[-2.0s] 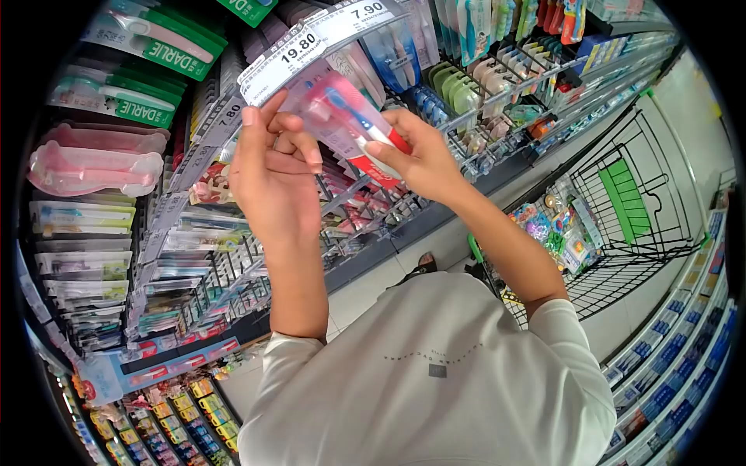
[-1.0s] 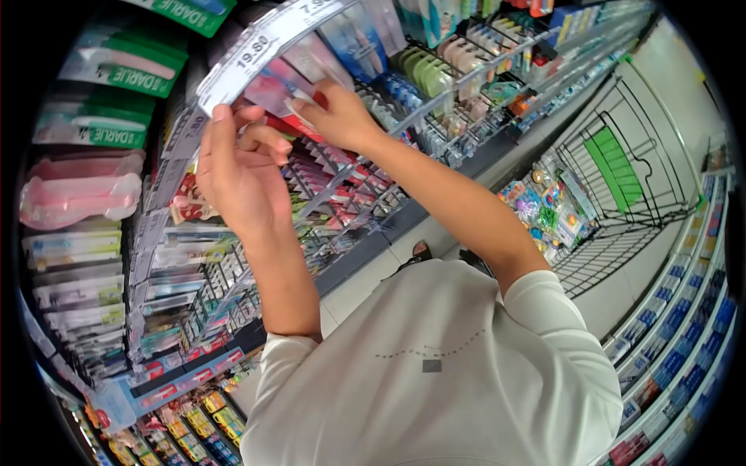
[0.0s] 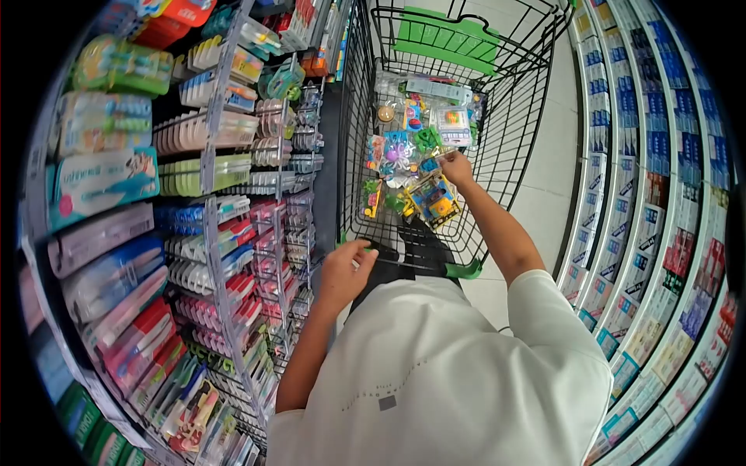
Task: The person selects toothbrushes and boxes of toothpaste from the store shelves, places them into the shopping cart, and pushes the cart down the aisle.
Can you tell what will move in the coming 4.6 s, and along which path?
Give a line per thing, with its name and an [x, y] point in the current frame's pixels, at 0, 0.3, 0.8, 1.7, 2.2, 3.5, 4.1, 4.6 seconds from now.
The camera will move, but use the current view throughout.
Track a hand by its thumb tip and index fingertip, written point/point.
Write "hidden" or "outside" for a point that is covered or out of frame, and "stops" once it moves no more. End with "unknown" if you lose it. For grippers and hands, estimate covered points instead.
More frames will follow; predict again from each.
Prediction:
black and silver toothbrush twin pack: [438, 90] [438, 90] [429, 85] [282, 294] [239, 356] outside outside outside
left hand: [374, 254]/[367, 246] [374, 251]/[369, 247] [349, 256]/[345, 256] [299, 283]/[299, 254] [227, 347]/[237, 313] outside outside outside
right hand: [440, 160]/[447, 157] [455, 122]/[463, 120] [456, 90]/[458, 91] [258, 294]/[254, 267] [265, 337]/[286, 331] [301, 465]/[300, 460] outside outside

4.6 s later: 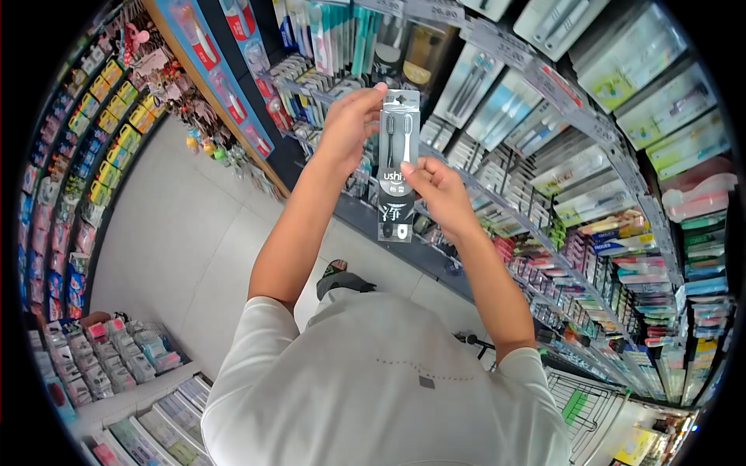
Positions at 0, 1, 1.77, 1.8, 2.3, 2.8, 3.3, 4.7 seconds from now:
black and silver toothbrush twin pack: [397, 164] [343, 61] [349, 45] [349, 46] [331, 47] [389, 41] [423, 72] hidden
left hand: [380, 87]/[391, 94] outside outside outside outside [341, 5]/[357, 11] [467, 249]/[469, 245] [555, 366]/[562, 356]
right hand: [405, 166]/[402, 175] [361, 83]/[371, 88] [363, 58]/[375, 65] [364, 57]/[375, 65] [357, 54]/[363, 67] [379, 62]/[392, 70] [483, 315]/[484, 314] [533, 406]/[530, 408]

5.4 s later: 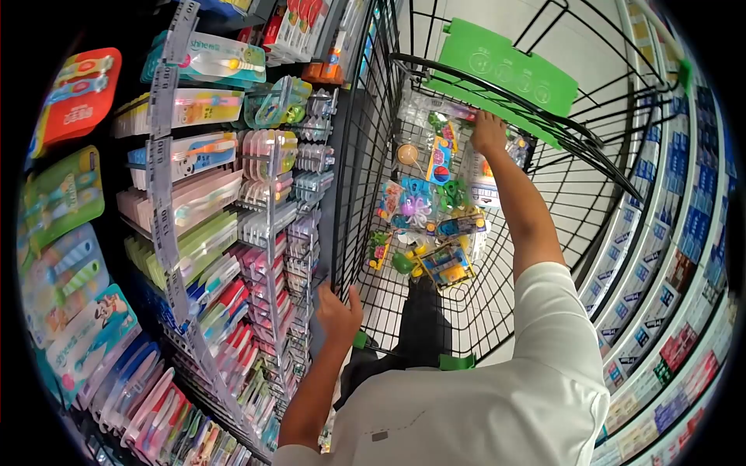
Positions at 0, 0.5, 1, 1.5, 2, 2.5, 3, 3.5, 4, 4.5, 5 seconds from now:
slim white and red toothbrush pack: [469, 116] [457, 148] [325, 346] [253, 443] [247, 452] [222, 447] [214, 447] [210, 448] [198, 453] stops
left hand: [352, 289]/[329, 282] [346, 290]/[326, 284] [356, 390]/[311, 351] [248, 447]/[254, 445] [243, 457]/[246, 454] [220, 462]/[214, 456] outside outside outside stops
right hand: [480, 129]/[480, 111] [461, 174]/[466, 170] [369, 374]/[381, 357] [274, 456]/[272, 437] [245, 462]/[242, 453] [225, 458]/[222, 451] [219, 460]/[216, 453] [213, 465]/[207, 454] outside/[195, 460] outside/[195, 465] outside/[196, 465]

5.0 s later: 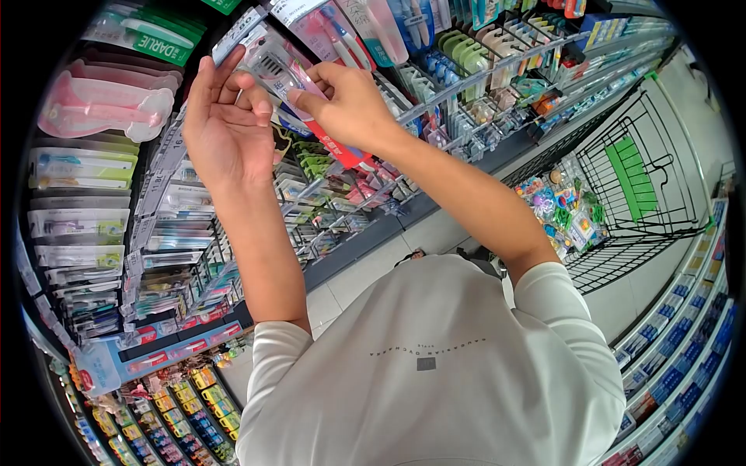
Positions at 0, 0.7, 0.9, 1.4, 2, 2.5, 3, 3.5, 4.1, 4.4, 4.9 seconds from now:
slim white and red toothbrush pack: [308, 101] [299, 76] [295, 68] [305, 76] stops
black and green shopping cart: [594, 200] [594, 200] [594, 200] [594, 200] [594, 200] [594, 200] [587, 200] [586, 210] [597, 219] [590, 214] [590, 214]
7.80 price tag flap: [238, 34] [250, 37] [256, 37] [256, 37] [256, 37] [256, 37] [256, 37] hidden hidden hidden hidden
left hand: [200, 66]/[240, 49] [234, 69]/[263, 61] [258, 70]/[281, 68] [338, 134]/[349, 141] [375, 188]/[382, 193] [455, 207]/[452, 212] [492, 186]/[488, 193] [499, 187]/[495, 191] [518, 194]/[510, 191] [532, 199]/[525, 170] [492, 211]/[485, 202]
right hand: [296, 99]/[308, 91] [293, 77]/[312, 66] [302, 80]/[319, 67] [330, 96]/[339, 79] [466, 174]/[470, 171] [514, 272]/[529, 266] [502, 261]/[510, 261] [515, 270]/[521, 266] [544, 276]/[544, 282] [549, 260]/[547, 267] [566, 249]/[570, 254]

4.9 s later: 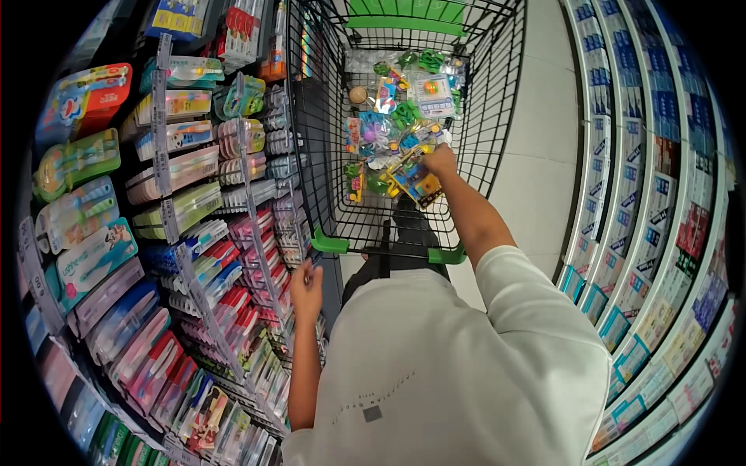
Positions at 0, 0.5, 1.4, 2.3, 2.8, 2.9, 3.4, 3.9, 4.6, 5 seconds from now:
black and green shopping cart: [402, 116] [402, 116] [402, 116] [402, 116] [397, 107] [398, 107] [428, 92] [461, 96] [487, 127] [505, 184]
yellow and blue toy pack: [417, 179] [414, 181] [396, 183] [554, 343] stops
left hand: [318, 268]/[310, 263] [329, 317]/[328, 317] [331, 308]/[332, 309] [326, 289]/[325, 288] [314, 266]/[313, 262] [314, 265]/[314, 261] [307, 256]/[309, 253] [320, 252]/[321, 250] [328, 234]/[329, 231] [235, 162]/[235, 161]
right hand: [427, 156]/[438, 148] [421, 156]/[430, 148] [410, 186]/[414, 178] [350, 260]/[354, 238] [363, 249]/[361, 239] [369, 249]/[365, 237] [433, 251]/[431, 237] [408, 205]/[426, 183] [482, 259]/[480, 251] [502, 280]/[514, 272]

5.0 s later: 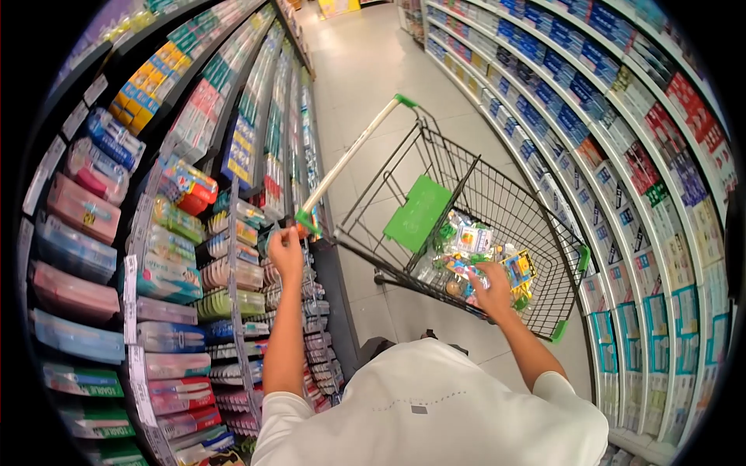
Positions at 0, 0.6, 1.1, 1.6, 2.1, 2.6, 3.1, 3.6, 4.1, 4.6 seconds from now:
black and green shopping cart: [460, 239] [477, 271] [482, 296] [508, 326] [527, 321] [542, 258] [532, 183] [527, 154] [545, 139] [549, 123]
left hand: [292, 228]/[291, 232] [378, 214]/[385, 193] [407, 219]/[402, 215] [411, 331]/[396, 307] [432, 381]/[407, 362] [495, 356]/[492, 338] [551, 297]/[535, 288] [566, 258]/[552, 255] [587, 228]/[573, 231] [589, 200]/[578, 203]
right hand: [471, 276]/[479, 269] [318, 264]/[349, 253] [351, 316]/[365, 309] [423, 421]/[432, 407] [494, 425]/[493, 419] [561, 354]/[562, 352] [586, 277]/[587, 276] [596, 240]/[596, 235] [607, 208]/[607, 205] [608, 184]/[600, 176]

